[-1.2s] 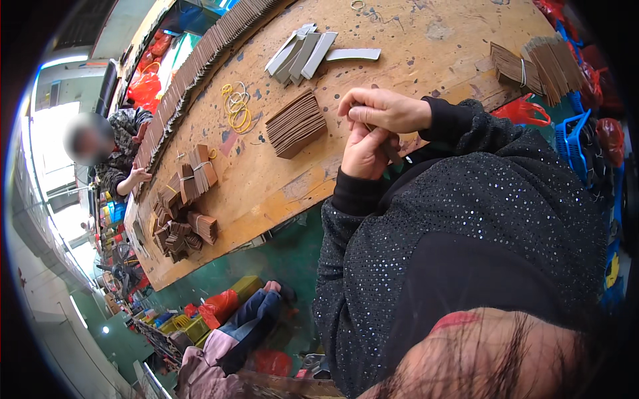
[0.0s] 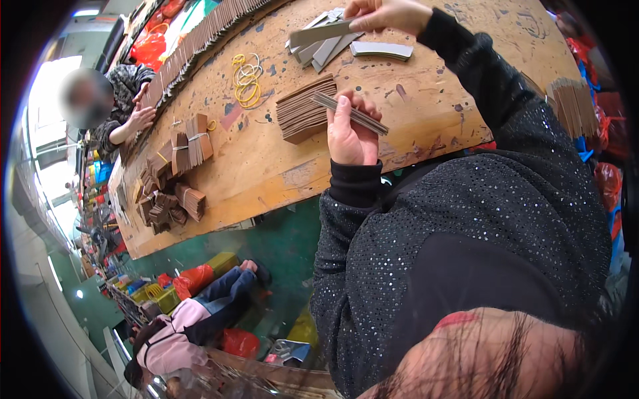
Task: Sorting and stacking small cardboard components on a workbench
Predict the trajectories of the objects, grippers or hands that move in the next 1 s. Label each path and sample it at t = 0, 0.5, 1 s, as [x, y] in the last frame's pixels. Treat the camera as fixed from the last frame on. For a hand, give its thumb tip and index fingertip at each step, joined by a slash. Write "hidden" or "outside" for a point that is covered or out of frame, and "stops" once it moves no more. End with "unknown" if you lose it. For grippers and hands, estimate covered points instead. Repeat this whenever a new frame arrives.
small stack of cardboard strips: [350, 114] [342, 108] [333, 144]
grey cardboard strip: [321, 33] [345, 98] hidden
left hand: [342, 99]/[351, 93] [334, 96]/[338, 85] [329, 131]/[331, 117]
right hand: [356, 30]/[349, 26] [367, 93]/[366, 89] [322, 47]/[316, 44]

